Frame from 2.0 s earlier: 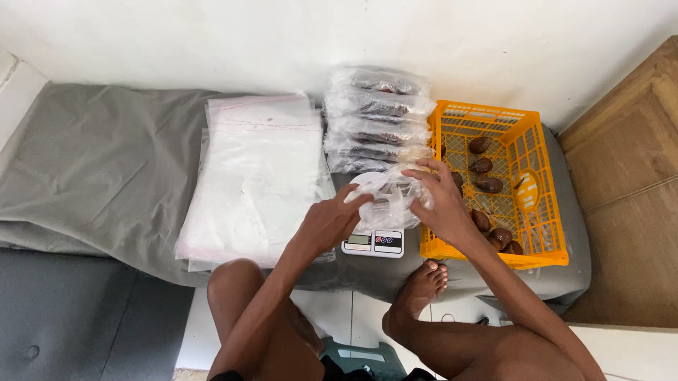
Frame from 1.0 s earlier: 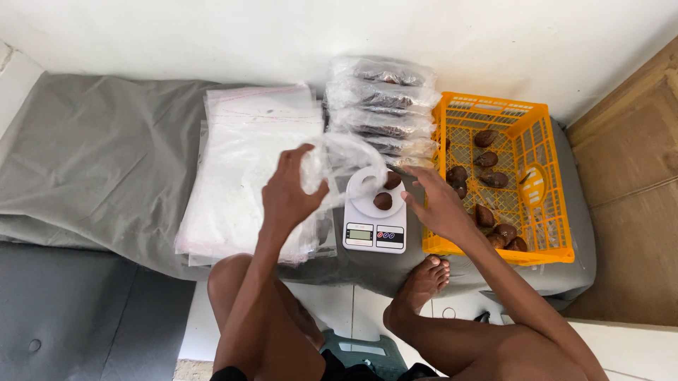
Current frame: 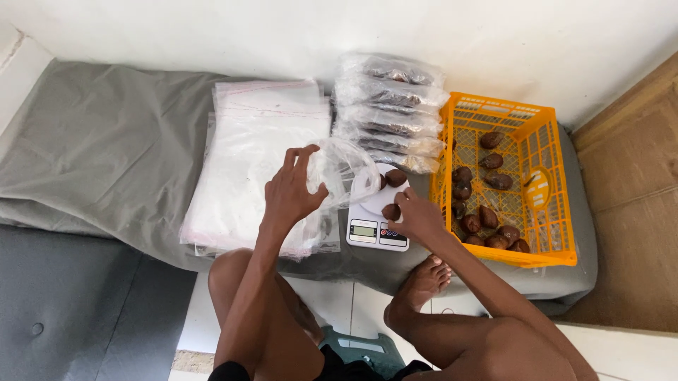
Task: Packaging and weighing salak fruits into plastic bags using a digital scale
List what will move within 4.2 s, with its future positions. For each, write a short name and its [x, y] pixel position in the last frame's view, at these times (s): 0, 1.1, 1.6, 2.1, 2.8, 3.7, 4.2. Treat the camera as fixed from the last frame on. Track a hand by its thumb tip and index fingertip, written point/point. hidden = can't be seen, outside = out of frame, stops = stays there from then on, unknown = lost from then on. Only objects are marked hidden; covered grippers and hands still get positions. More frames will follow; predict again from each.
clear plastic bag: [344, 173] [352, 187] [322, 148] [334, 152] [344, 161] [349, 174] [348, 180]
brown salak fruit: [391, 212] [351, 187] [317, 147] [323, 158] [329, 168] [343, 184] [346, 189]
brown salak fruit: [378, 182] [378, 182] [378, 182] [378, 182] [376, 201] [362, 175] [357, 182]
left hand: [321, 191]/[318, 151] [346, 202]/[347, 156] [308, 167]/[281, 124] [313, 170]/[292, 125] [328, 178]/[319, 136] [345, 199]/[343, 150] [347, 200]/[347, 151]
right hand: [386, 222]/[398, 206] [373, 180]/[353, 170] [411, 141]/[398, 124] [395, 197]/[384, 178] [384, 208]/[382, 197] [366, 186]/[362, 163] [373, 171]/[360, 167]

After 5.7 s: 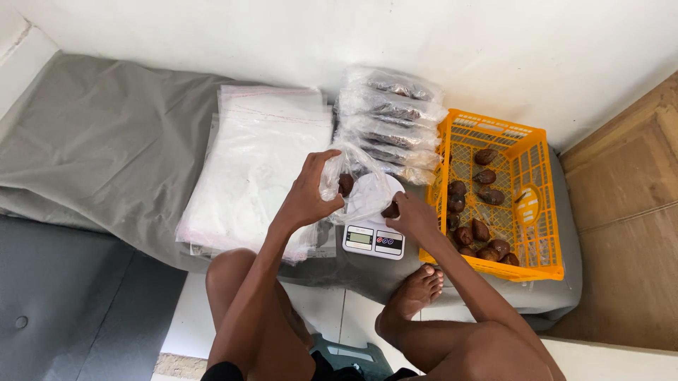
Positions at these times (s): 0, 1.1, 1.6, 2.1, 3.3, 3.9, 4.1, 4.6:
clear plastic bag: [356, 184] [368, 201] [368, 201] [368, 199] [375, 188] [380, 193] stops
brown salak fruit: [391, 210] [374, 188] [374, 189] [370, 191] hidden [373, 210] hidden hidden
left hand: [341, 201]/[342, 153] [363, 222]/[372, 175] [362, 222]/[374, 178] [355, 212]/[373, 159] [335, 174]/[340, 173] [333, 183]/[323, 182] [329, 179]/[318, 172] [339, 178]/[342, 171]
right hand: [385, 222]/[397, 205] [380, 198]/[382, 178] [376, 198]/[373, 187] [368, 205]/[389, 171] [411, 182]/[410, 170] [436, 183]/[434, 175] [435, 182]/[433, 172] [426, 183]/[423, 175]

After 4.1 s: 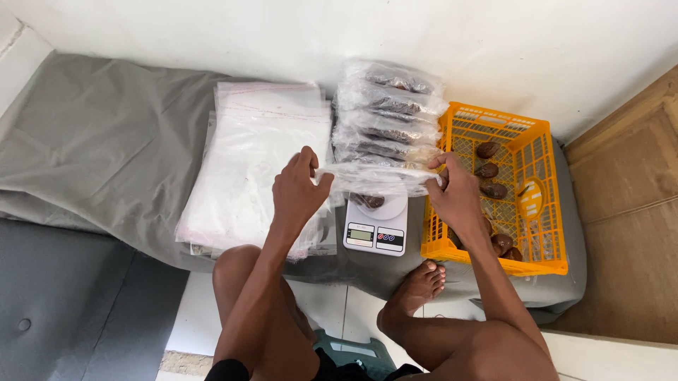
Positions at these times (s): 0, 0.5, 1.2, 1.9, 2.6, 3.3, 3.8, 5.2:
clear plastic bag: [377, 183] [381, 186] [402, 158] [413, 150] [431, 178] [399, 184] [380, 178] [369, 182]
left hand: [326, 177]/[315, 172] [336, 177]/[339, 170] [336, 157]/[316, 129] [401, 213]/[388, 194] [359, 182]/[358, 181] [348, 176]/[347, 171] [322, 164]/[326, 157] [318, 165]/[322, 155]
right hand: [434, 179]/[433, 168] [425, 180]/[423, 172] [459, 158]/[467, 158] [478, 153]/[482, 157] [493, 155]/[498, 158] [463, 162]/[467, 163] [434, 174]/[441, 168] [417, 178]/[418, 178]

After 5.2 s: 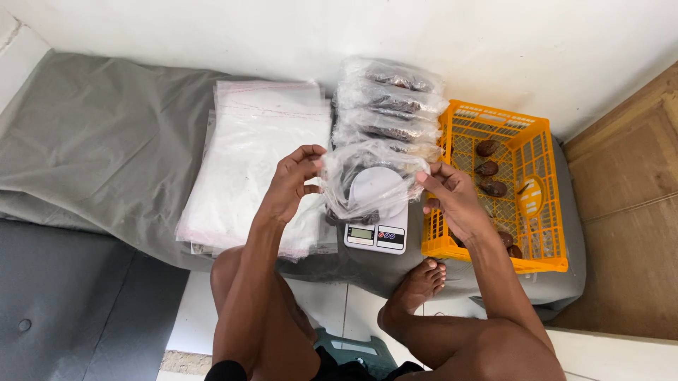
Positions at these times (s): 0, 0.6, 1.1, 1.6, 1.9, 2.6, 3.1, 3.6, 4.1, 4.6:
clear plastic bag: [371, 181] [376, 192] [378, 188] [399, 165] [400, 174] [395, 184] [391, 176] [390, 175] [402, 179] [386, 182]
brown salak fruit: hidden [356, 215] [351, 209] [368, 185] hidden hidden hidden [362, 194] [359, 219] [329, 226]
brown salak fruit: hidden [373, 223] [366, 218] [382, 192] hidden hidden hidden [378, 200] [374, 223] [345, 228]
brown salak fruit: hidden [389, 225] [382, 222] [398, 191] hidden hidden hidden [395, 201] [392, 227] [364, 231]
left hand: [320, 164]/[324, 153] [312, 172]/[311, 154] [313, 167]/[310, 161] [337, 148]/[331, 142] [349, 164]/[335, 161] [334, 175]/[328, 173] [306, 158]/[319, 138] [303, 155]/[323, 137] [314, 125]/[329, 133] [295, 111]/[310, 137]
right hand: [419, 177]/[419, 177] [445, 181]/[451, 172] [443, 189]/[448, 178] [461, 169]/[473, 170] [458, 180]/[466, 181] [461, 186]/[468, 188] [472, 178]/[469, 165] [481, 161]/[476, 148] [496, 142]/[497, 163] [490, 149]/[490, 153]

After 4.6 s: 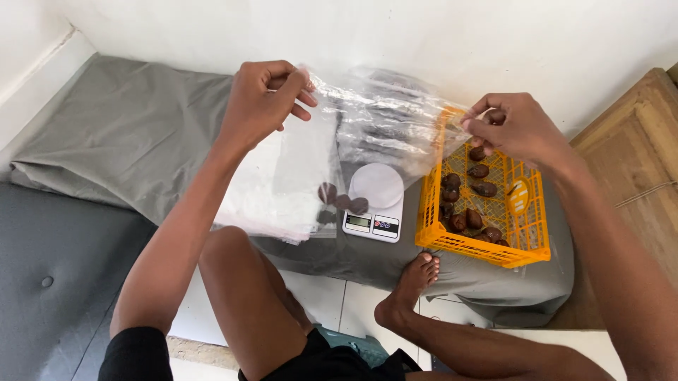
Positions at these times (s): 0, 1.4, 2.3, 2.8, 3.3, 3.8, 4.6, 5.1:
clear plastic bag: [376, 143] [335, 123] [283, 103] [291, 182] [301, 196] [297, 203] stops
brown salak fruit: [327, 193] [332, 178] [272, 123] [276, 137] [287, 155] [286, 153] [281, 144] [283, 150]
brown salak fruit: [342, 202] [358, 182] [295, 126] [297, 135] [298, 136] [301, 142] [301, 141] [303, 146]
brown salak fruit: [359, 206] [379, 179] [310, 126] [312, 133] [313, 133] [315, 140] [314, 138] [317, 142]
left hand: [303, 71]/[314, 96] [231, 90]/[239, 99] [192, 94]/[210, 81] [242, 237]/[252, 234] [280, 171]/[280, 170] [288, 188]/[288, 168] [259, 151]/[254, 140] [257, 164]/[253, 148]
right hand: [465, 123]/[466, 128] [447, 97]/[454, 88] [367, 80]/[361, 85] [359, 217]/[355, 213] [317, 175]/[315, 171] [288, 176]/[293, 168] [318, 142]/[308, 125] [323, 156]/[319, 140]

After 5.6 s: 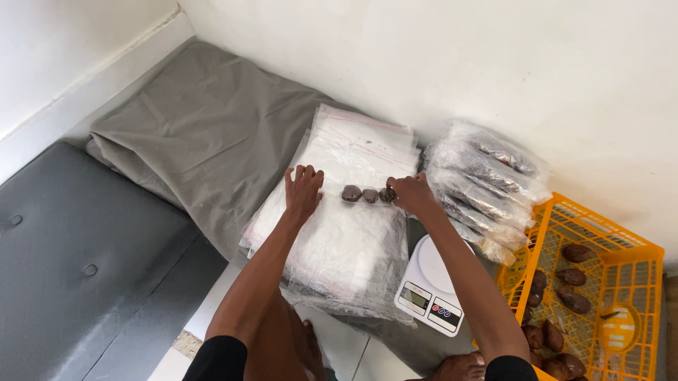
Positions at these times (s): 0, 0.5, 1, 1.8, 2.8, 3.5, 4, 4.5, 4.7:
clear plastic bag: [347, 246] [347, 248] [346, 251] [348, 253] [347, 257] [345, 257] [346, 260] [346, 261] [347, 254]
brown salak fruit: [351, 194] [350, 198] [349, 203] [349, 210] [347, 215] [345, 218] stops
brown salak fruit: [370, 196] [370, 199] [369, 204] [371, 211] [367, 215] [366, 221] [366, 227] stops
brown salak fruit: [387, 195] [387, 201] [386, 208] [387, 215] [382, 220] [379, 225] [381, 231] [383, 236] [384, 231]
left hand: [319, 195]/[317, 187] [310, 199]/[313, 193] [315, 204]/[315, 194] [315, 204]/[317, 203] [311, 206]/[312, 204] [320, 215]/[316, 211] [320, 213]/[315, 204] [319, 219]/[322, 210] [319, 215]/[320, 207]
right hand: [396, 201]/[390, 186] [391, 209]/[391, 193] [393, 212]/[394, 207] [390, 225]/[390, 209] [386, 226]/[387, 212] [385, 232]/[378, 218] [387, 237]/[383, 220] [386, 244]/[387, 232] [387, 239]/[388, 224]

